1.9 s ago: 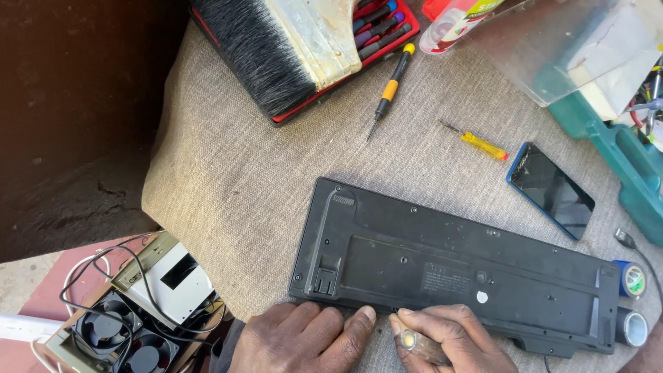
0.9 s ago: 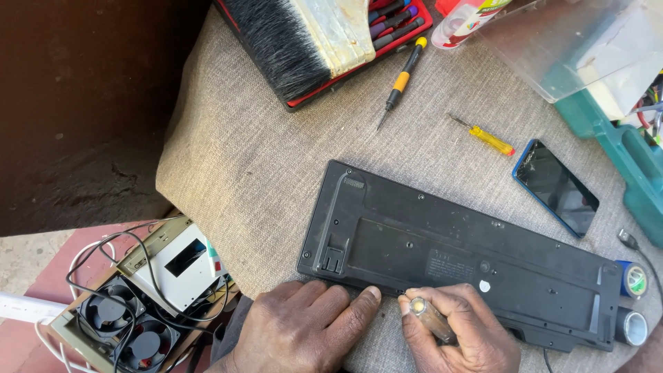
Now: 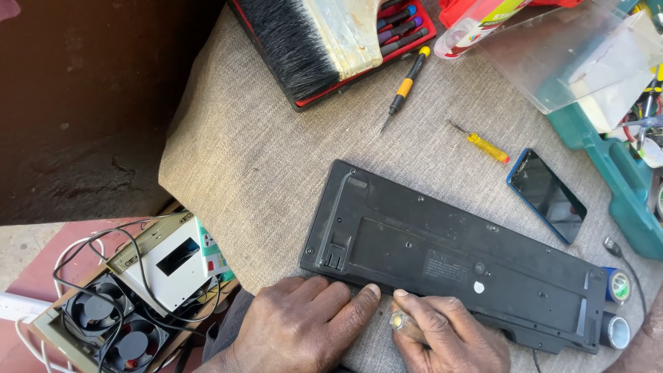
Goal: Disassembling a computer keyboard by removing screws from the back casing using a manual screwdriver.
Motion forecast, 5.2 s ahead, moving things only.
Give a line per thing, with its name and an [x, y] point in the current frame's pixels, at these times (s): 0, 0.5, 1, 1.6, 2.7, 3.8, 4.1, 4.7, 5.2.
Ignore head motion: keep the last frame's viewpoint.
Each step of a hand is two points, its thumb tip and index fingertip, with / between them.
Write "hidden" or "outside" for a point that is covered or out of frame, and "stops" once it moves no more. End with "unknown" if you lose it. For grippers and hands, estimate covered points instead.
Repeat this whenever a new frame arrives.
clear-handled tester screwdriver: [406, 325] [445, 333] [592, 345] [573, 336] [567, 335] [556, 356] [538, 328] [538, 350] [537, 361]
black keyboard: [454, 259] [458, 261] [464, 263] [461, 263] [459, 263] [467, 267] stops
left hand: [359, 312]/[372, 287] [369, 316]/[384, 293] [366, 325]/[394, 292] [365, 329]/[393, 295] [366, 328]/[394, 295] [377, 323]/[393, 298] stops
right hand: [406, 294]/[401, 290] [415, 314]/[426, 295] [641, 356]/[656, 279] [609, 357]/outside [581, 349]/outside outside/[605, 322] [514, 319]/[591, 307] [521, 349]/[590, 325] outside/[583, 323]

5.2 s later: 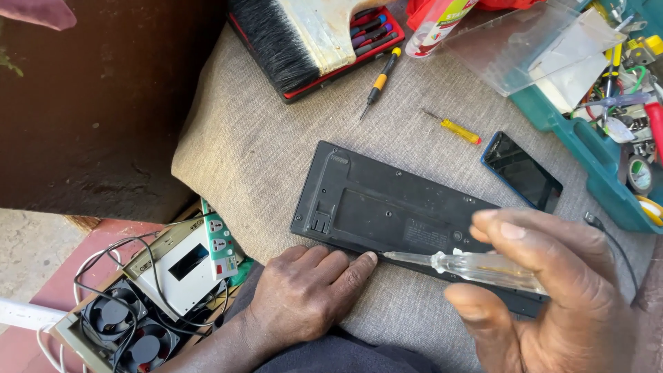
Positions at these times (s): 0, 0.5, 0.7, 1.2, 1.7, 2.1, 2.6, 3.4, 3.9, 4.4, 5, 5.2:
clear-handled tester screwdriver: [471, 266] [482, 273] [477, 275] [467, 295] [474, 272] [477, 270] [458, 268] [433, 273] [428, 268] [428, 264] [434, 264] [447, 273]
left hand: [359, 274]/[371, 258] [360, 277]/[372, 260] [361, 277]/[372, 260] [360, 279]/[373, 260] [360, 276]/[373, 261] [361, 276]/[373, 262] [364, 273]/[374, 260] [358, 262]/[366, 251] [361, 261]/[370, 250] [360, 258]/[369, 248] [409, 266]/[390, 258] [404, 267]/[395, 253]
right hand: [458, 294]/[504, 231] [433, 254]/[501, 242] [475, 288]/[500, 252] [471, 321]/[467, 267] [464, 300]/[494, 238] [459, 278]/[539, 273] [496, 290]/[477, 256] [452, 286]/[511, 300] [478, 292]/[480, 294] [465, 292]/[482, 288] [447, 315]/[472, 275] [523, 350]/[460, 280]

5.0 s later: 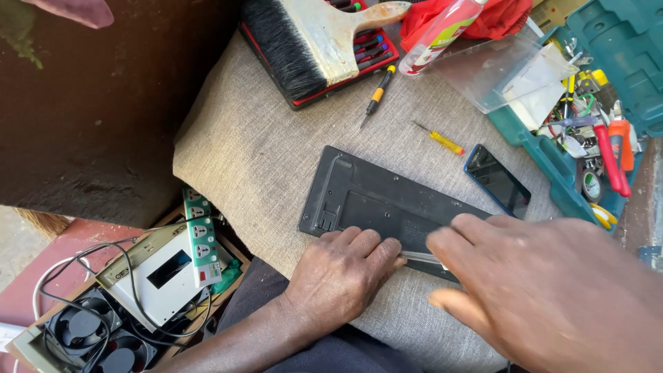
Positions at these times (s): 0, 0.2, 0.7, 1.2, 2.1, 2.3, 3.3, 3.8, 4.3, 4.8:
clear-handled tester screwdriver: [427, 258] [437, 268] [431, 267] [417, 262] [422, 254] [421, 255] [432, 268] [443, 258] [426, 252] [430, 260]
left hand: [406, 260]/[388, 253] [402, 261]/[393, 249] [368, 251]/[363, 236] [367, 253]/[361, 238] [369, 250]/[362, 236] [387, 264]/[377, 239] [369, 255]/[364, 233] [373, 254]/[367, 232] [373, 252]/[366, 230] [410, 261]/[394, 250]
right hand: [439, 304]/[460, 267] [504, 333]/[449, 273] [454, 287]/[452, 263] [449, 290]/[451, 273] [441, 274]/[469, 263] [435, 268]/[471, 259] [465, 294]/[451, 258] [461, 278]/[479, 256] [443, 263]/[479, 252] [447, 287]/[467, 258]

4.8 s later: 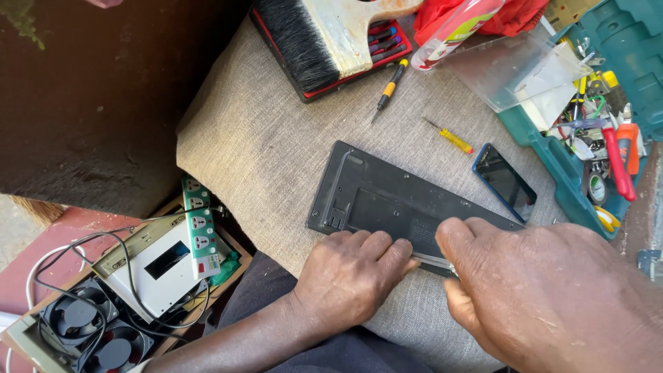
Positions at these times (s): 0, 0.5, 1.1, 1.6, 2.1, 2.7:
clear-handled tester screwdriver: [437, 262] [444, 269] [449, 269] [428, 259] [471, 275] [580, 270]
black keyboard: [430, 219] [431, 225] [438, 226] [438, 224] [443, 225] [441, 236]
left hand: [419, 263]/[402, 251] [381, 260]/[376, 237] [385, 255]/[379, 238] [387, 255]/[379, 237] [386, 256]/[383, 238] [359, 182]/[326, 159]
right hand: [455, 290]/[476, 261] [509, 312]/[463, 270] [460, 285]/[504, 279] [486, 294]/[475, 290] [472, 289]/[511, 267] [570, 282]/[586, 296]

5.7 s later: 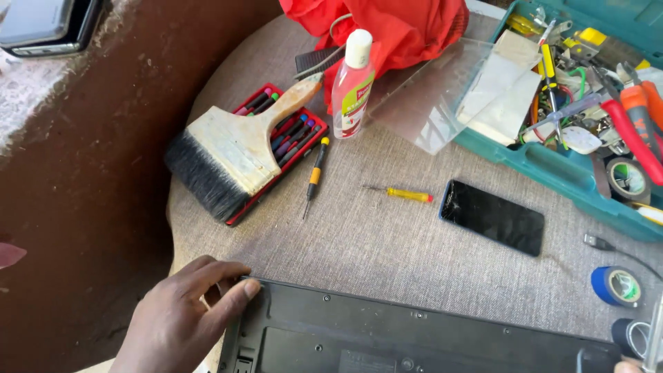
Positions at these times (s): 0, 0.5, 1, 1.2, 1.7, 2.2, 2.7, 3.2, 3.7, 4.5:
clear-handled tester screwdriver: hidden hidden [621, 331] [612, 330] [612, 339] [615, 343] [608, 337] [608, 329] [646, 362] [466, 339]
black keyboard: [414, 347] [405, 340] [399, 336] [393, 335] [416, 336] [419, 340] [408, 337] [376, 344] [384, 349] [365, 336]
black and orange precision screwdriver: [315, 176] [293, 177] [314, 200] stops
small yellow screwdriver: [403, 194] [403, 194] [400, 194] [388, 242] [364, 249] stops
blue smartphone with cracked screen: [492, 218] [492, 218] [492, 218] [492, 218] [489, 218] [415, 242] [456, 218] stops
left hand: [253, 285]/[251, 278] [289, 203]/[269, 219] [374, 193]/[363, 189] [366, 229]/[351, 232] [457, 243]/[482, 183] [392, 271]/[409, 207] [434, 251]/[441, 196] [392, 312]/[398, 273] outside outside

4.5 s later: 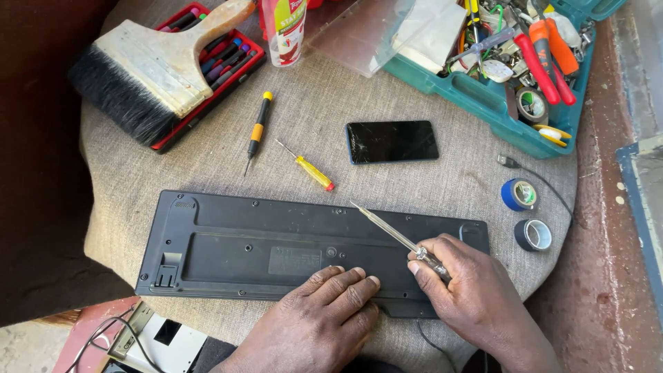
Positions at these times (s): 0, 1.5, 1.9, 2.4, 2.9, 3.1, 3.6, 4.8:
left hand: [369, 323]/[375, 314] [372, 329]/[374, 313] [372, 331]/[375, 314] [262, 288]/[295, 287] [286, 361]/outside [279, 343]/[290, 362] [303, 338]/[291, 358] [307, 325]/[298, 341]

